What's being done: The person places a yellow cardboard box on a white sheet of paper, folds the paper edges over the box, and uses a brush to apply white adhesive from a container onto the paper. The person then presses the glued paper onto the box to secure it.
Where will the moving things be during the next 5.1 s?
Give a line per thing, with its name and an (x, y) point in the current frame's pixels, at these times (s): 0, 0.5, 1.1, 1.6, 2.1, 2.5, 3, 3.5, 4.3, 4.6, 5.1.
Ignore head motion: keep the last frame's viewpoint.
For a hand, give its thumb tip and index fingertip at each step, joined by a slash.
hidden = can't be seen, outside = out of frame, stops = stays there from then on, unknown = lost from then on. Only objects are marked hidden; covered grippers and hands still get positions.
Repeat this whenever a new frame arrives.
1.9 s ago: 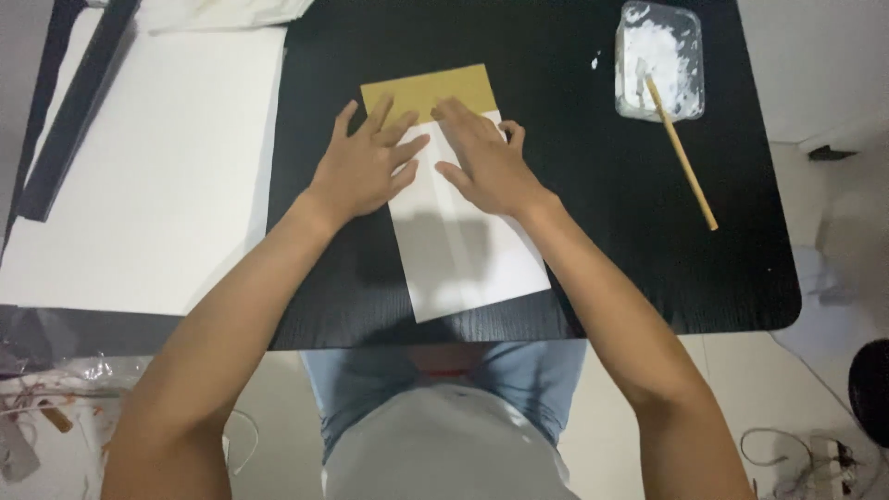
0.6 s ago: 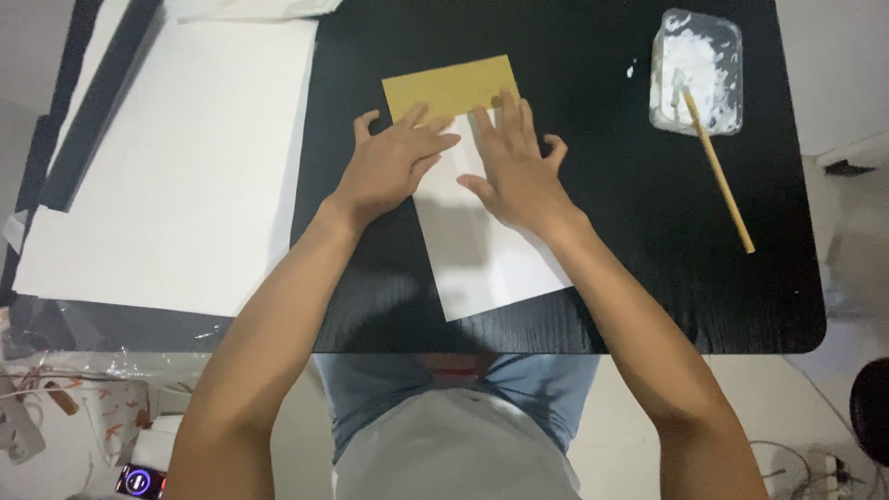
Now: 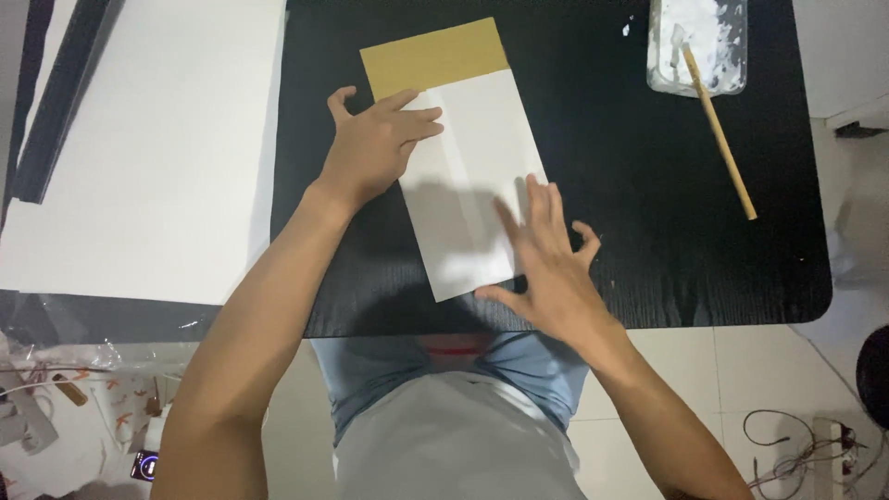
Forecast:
yellow cardboard box wrapped in white paper: (464, 157) (464, 160) (462, 158) (463, 157) (466, 166) (465, 191) (462, 199) (458, 193) (456, 187) (454, 183) (440, 170)
left hand: (414, 130)/(440, 136) (420, 128)/(435, 112) (411, 127)/(431, 78) (412, 125)/(434, 93) (416, 135)/(433, 95) (433, 142)/(433, 105) (442, 137)/(418, 107) (409, 119)/(403, 113) (430, 137)/(439, 144) (435, 157)/(447, 170) (429, 212)/(443, 215)
right hand: (476, 295)/(496, 205) (456, 261)/(469, 203) (416, 186)/(428, 112) (460, 317)/(468, 233) (502, 342)/(501, 293) (520, 295)/(519, 254) (510, 297)/(507, 258) (542, 323)/(548, 301) (490, 330)/(509, 302) (474, 323)/(496, 306) (442, 303)/(476, 266)

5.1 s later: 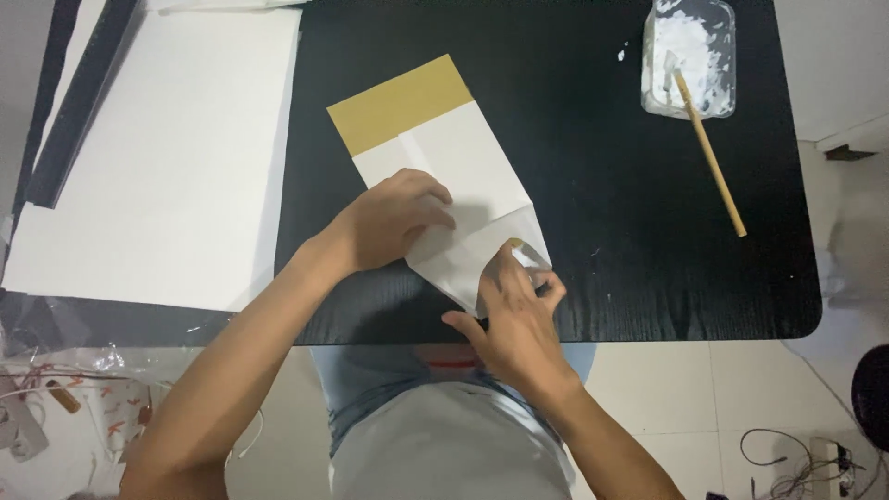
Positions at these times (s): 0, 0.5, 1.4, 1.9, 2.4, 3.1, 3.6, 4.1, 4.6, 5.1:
yellow cardboard box wrapped in white paper: (440, 185) (441, 181) (432, 174) (434, 182) (434, 187) (434, 201) (437, 197) (433, 206) (433, 203) (452, 190)
left hand: (429, 225)/(443, 228) (423, 232)/(455, 232) (419, 246)/(429, 215) (417, 249)/(431, 215) (453, 235)/(442, 232) (452, 247)/(424, 249) (448, 279)/(430, 280) (444, 268)/(424, 282) (459, 264)/(446, 259) (496, 276)/(501, 251)
right hand: (441, 314)/(475, 279) (437, 316)/(454, 290) (443, 319)/(456, 265) (504, 218)/(496, 190) (510, 217)/(497, 204) (497, 268)/(495, 208) (516, 275)/(505, 241) (495, 281)/(491, 256) (508, 257)/(501, 241) (554, 223)/(545, 213)

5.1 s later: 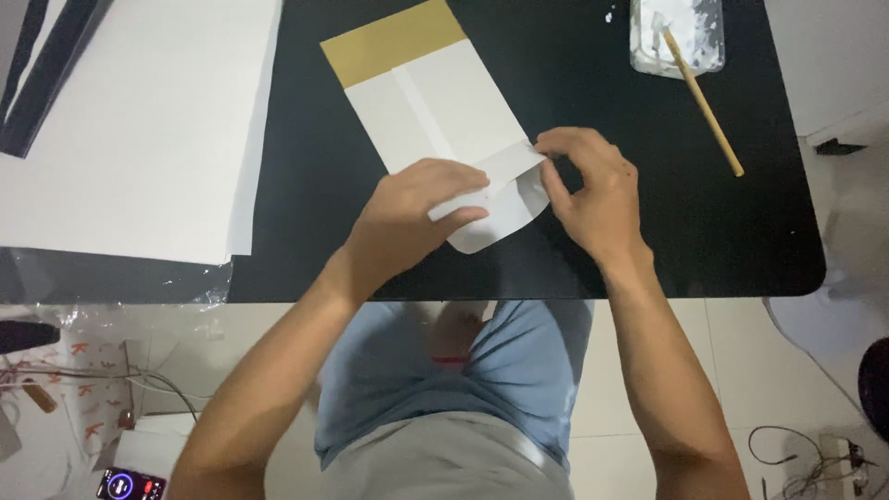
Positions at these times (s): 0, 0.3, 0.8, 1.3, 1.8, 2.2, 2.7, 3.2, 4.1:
wooden-handled glue brush: (699, 97) (699, 97) (699, 97) (699, 97) (752, 68) (783, 77) (720, 216) (699, 248) (697, 247)
left hand: (486, 211)/(490, 181) (519, 193)/(516, 163) (531, 194)/(528, 170) (529, 189)/(527, 181) (529, 186)/(529, 185) stops
right hand: (545, 160)/(536, 148) (568, 139)/(561, 129) (553, 169)/(558, 136) (629, 168)/(638, 164) (767, 68)/(753, 47) (882, 141)/(853, 121) (856, 259)/(825, 242) (794, 264)/(766, 256) (765, 255)/(742, 254)

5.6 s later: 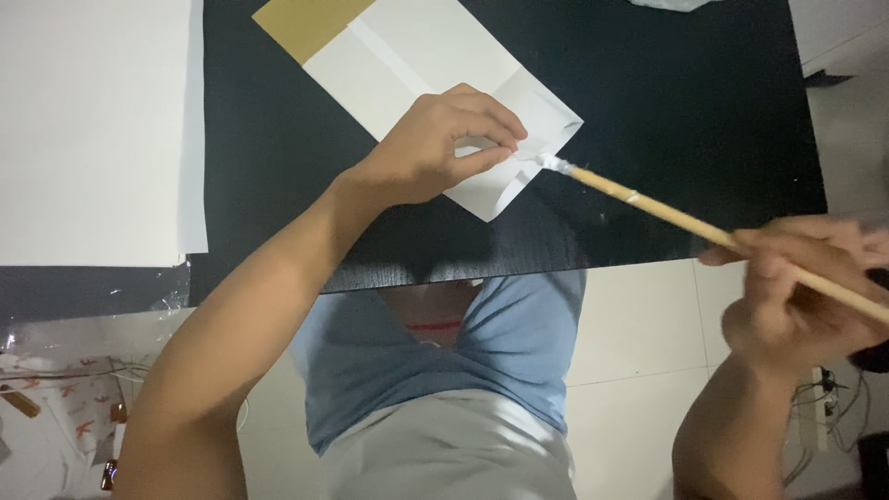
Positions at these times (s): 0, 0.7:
wooden-handled glue brush: (702, 229) (722, 45)
right hand: (766, 248)/(754, 239) (704, 80)/(727, 16)

